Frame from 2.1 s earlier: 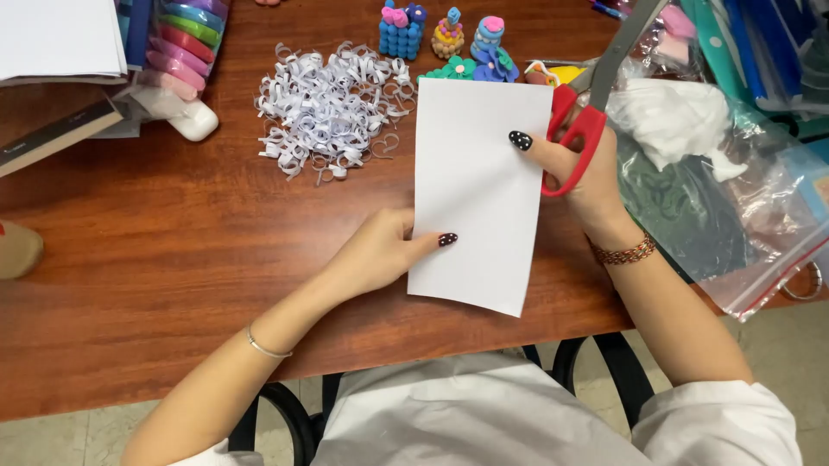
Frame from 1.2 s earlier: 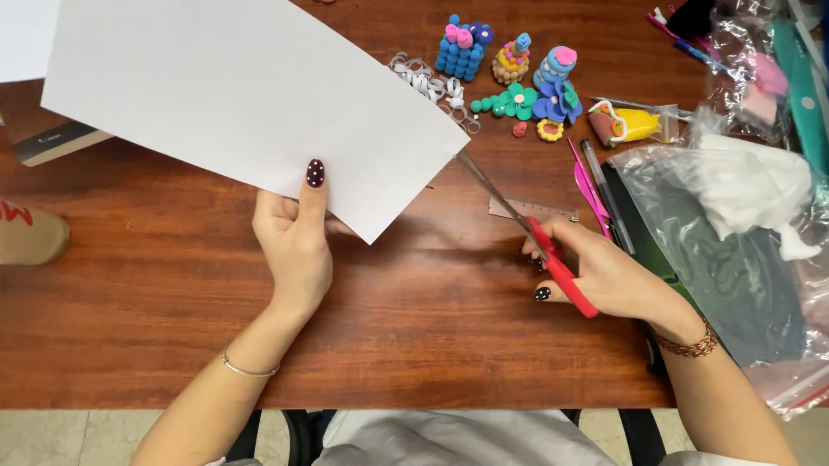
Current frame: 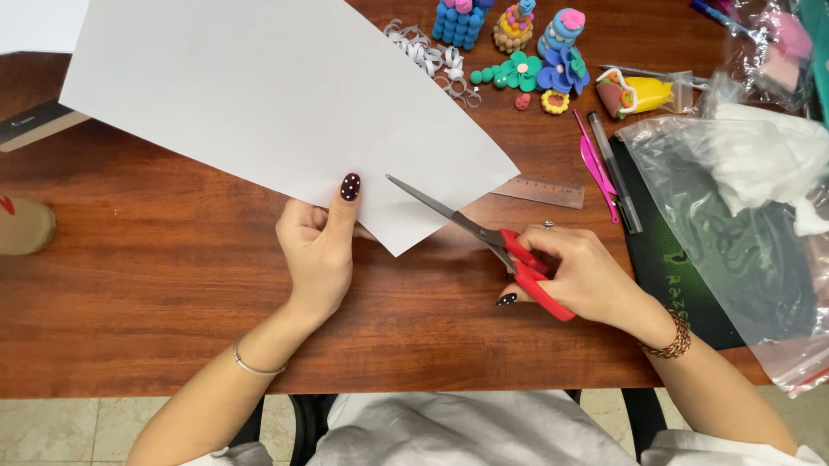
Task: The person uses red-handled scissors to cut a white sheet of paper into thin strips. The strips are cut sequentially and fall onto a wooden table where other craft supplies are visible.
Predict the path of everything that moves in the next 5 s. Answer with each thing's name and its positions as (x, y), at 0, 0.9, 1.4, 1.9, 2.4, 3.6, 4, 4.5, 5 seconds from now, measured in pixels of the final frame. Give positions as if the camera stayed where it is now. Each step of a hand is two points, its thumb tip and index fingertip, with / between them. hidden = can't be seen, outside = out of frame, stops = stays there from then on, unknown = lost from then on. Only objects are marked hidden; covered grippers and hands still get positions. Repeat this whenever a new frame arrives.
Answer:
white paper sheet: (285, 101) (304, 111) (324, 117) (349, 125) (370, 135) (410, 168) (413, 182) (425, 203) (439, 218)
left hand: (345, 189)/(350, 199) (361, 197)/(365, 208) (372, 214)/(376, 224) (392, 223)/(393, 240) (402, 230)/(402, 250) (430, 261)/(435, 274) (441, 268)/(448, 279) (458, 279)/(467, 286) (468, 286)/(476, 291)
right hand: (501, 296)/(519, 269) (495, 286)/(517, 271) (488, 289)/(511, 270) (485, 294)/(506, 273) (496, 282)/(509, 275) (499, 279)/(511, 274) (498, 278)/(508, 276) (500, 275)/(514, 272) (495, 270)/(513, 272)

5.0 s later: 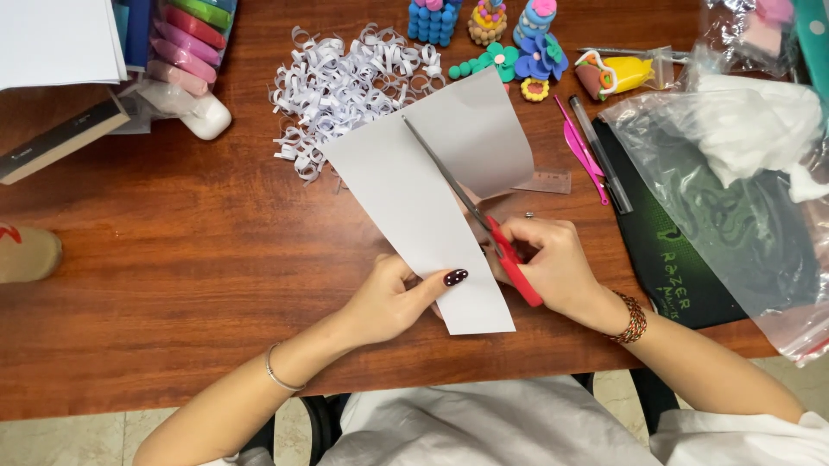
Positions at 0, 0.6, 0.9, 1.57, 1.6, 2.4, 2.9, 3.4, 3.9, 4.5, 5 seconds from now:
red-handled scissors: (479, 217) (483, 211) (536, 177) (715, 121) (715, 119) (722, 117) (725, 111) (749, 79) (611, 129) (603, 134) (559, 154)
white paper sheet: (421, 210) (435, 220) (482, 163) (702, 65) (696, 70) (691, 94) (677, 91) (547, 183) (463, 195) (446, 196) (333, 91)
left hand: (454, 275)/(464, 279) (457, 277)/(466, 282) (473, 261)/(479, 259) (572, 117)/(593, 153) (564, 110)/(587, 150) (595, 133)/(585, 132) (578, 138)/(568, 130) (438, 188)/(436, 176) (370, 201)/(386, 185) (373, 215)/(388, 214) (268, 168)/(282, 179)
right hand: (484, 258)/(502, 259) (488, 252)/(500, 257) (508, 212)/(518, 227) (663, 127)/(644, 149) (666, 126)/(646, 148) (682, 117)/(654, 123) (672, 110)/(663, 135) (789, 75)/(639, 110) (553, 178)/(565, 179) (545, 182)/(557, 188) (532, 207)/(542, 190)

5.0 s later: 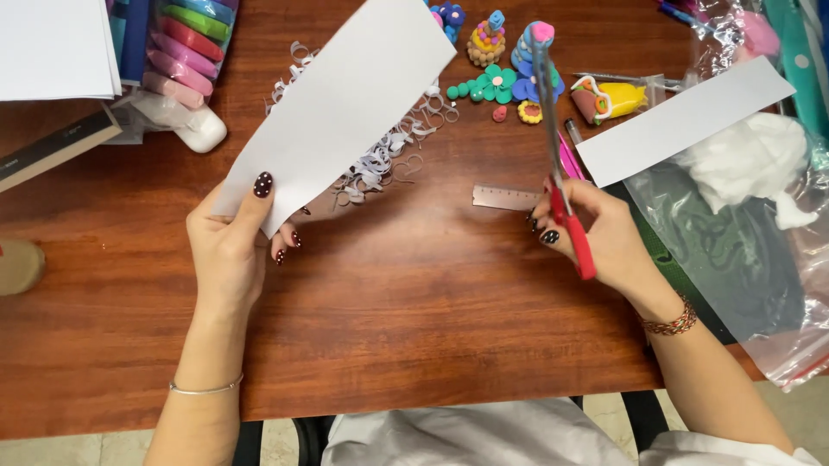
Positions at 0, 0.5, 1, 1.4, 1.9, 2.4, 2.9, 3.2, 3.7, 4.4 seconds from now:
red-handled scissors: (558, 179) (571, 171) (607, 176) (521, 246) (511, 220) (494, 246) stops
white paper sheet: (334, 110) (398, 176) (447, 264) (416, 321) (369, 258) (378, 272) (379, 275) (377, 277) stops
left hand: (266, 186)/(280, 196) (306, 219)/(321, 227) (344, 311)/(378, 306) (457, 310)/(457, 312) (379, 218)/(387, 228) (390, 235)/(404, 238) (391, 240)/(404, 240) (391, 240)/(401, 245) (393, 243)/(406, 243) (395, 249)/(400, 259)
right hand: (531, 231)/(540, 213) (574, 229)/(525, 211) (542, 233)/(552, 225) (494, 286)/(521, 282) (524, 285)/(549, 247) (512, 305)/(527, 260) (512, 310)/(532, 266) (511, 303)/(540, 270) (511, 299)/(555, 271) (509, 294)/(562, 272)

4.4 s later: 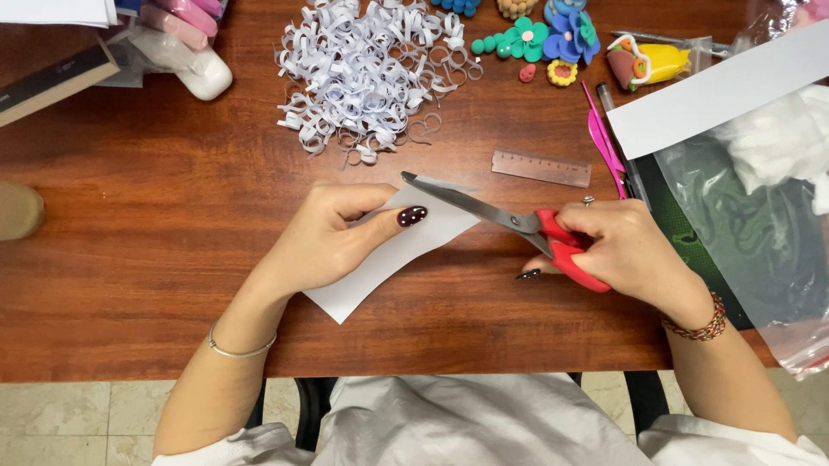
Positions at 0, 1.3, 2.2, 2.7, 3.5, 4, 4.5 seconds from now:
left hand: (411, 215)/(416, 226) (408, 213)/(424, 209) (410, 215)/(423, 216) (411, 216)/(427, 212) (410, 218)/(422, 219) (407, 213)/(421, 212) (413, 219)/(431, 214)
right hand: (526, 270)/(585, 249) (528, 299)/(553, 247) (528, 288)/(576, 252) (530, 283)/(588, 251) (530, 280)/(601, 249) (534, 300)/(552, 241) (529, 304)/(548, 245)

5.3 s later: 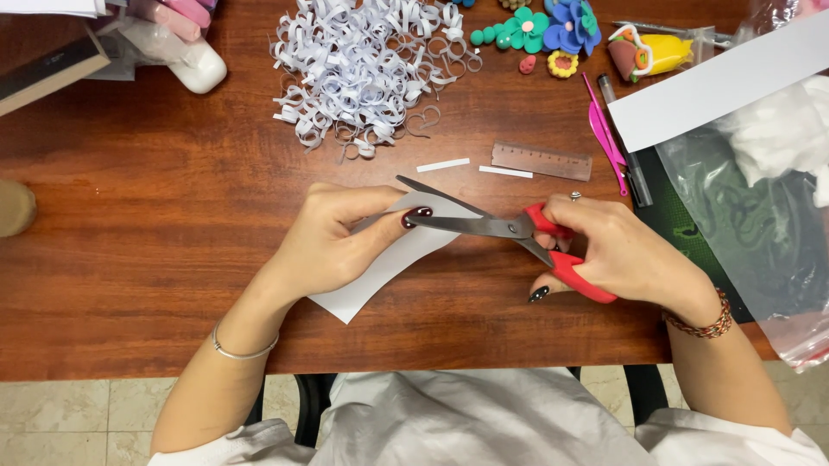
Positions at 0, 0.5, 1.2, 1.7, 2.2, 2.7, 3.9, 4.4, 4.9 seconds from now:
left hand: (410, 215)/(429, 210) (409, 215)/(427, 212) (411, 218)/(429, 212) (412, 218)/(411, 235) (406, 209)/(423, 204) (415, 216)/(429, 216) stops
right hand: (530, 294)/(560, 245) (529, 285)/(585, 246) (530, 275)/(603, 243) (530, 273)/(610, 242) (540, 298)/(569, 243) (533, 301)/(550, 242) (529, 286)/(591, 246) (530, 279)/(601, 243) (532, 271)/(605, 241)

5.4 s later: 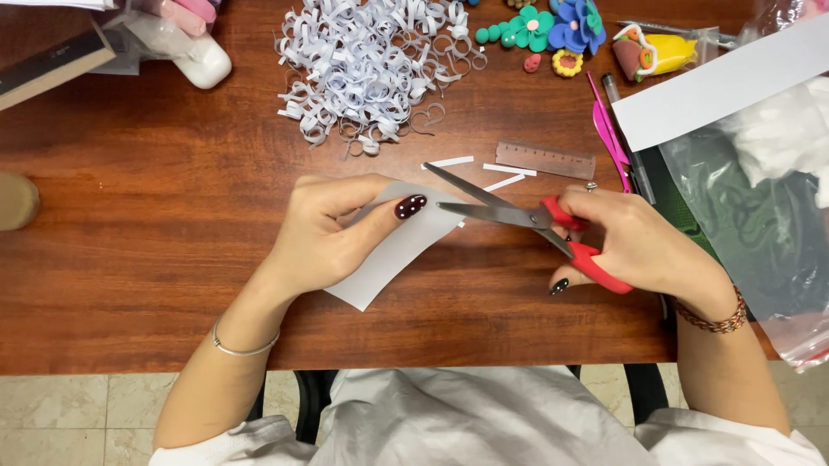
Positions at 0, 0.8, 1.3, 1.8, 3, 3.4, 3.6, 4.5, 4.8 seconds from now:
red-handled scissors: (535, 219) (520, 229) (519, 230) (520, 228) (525, 225) (535, 219) (522, 227) stops
left hand: (405, 203)/(420, 203) (418, 213)/(437, 208) (418, 214)/(437, 208) (413, 216)/(430, 217) (416, 217)/(426, 223) (411, 209)/(426, 203) (416, 211)/(431, 205) (420, 219)/(437, 216) (412, 219)/(434, 216)
right hand: (548, 286)/(578, 238) (536, 293)/(561, 240) (535, 290)/(573, 247) (534, 281)/(595, 243) (535, 268)/(609, 241) (547, 288)/(572, 233) (537, 293)/(557, 236) (532, 291)/(573, 247) (533, 283)/(590, 246)

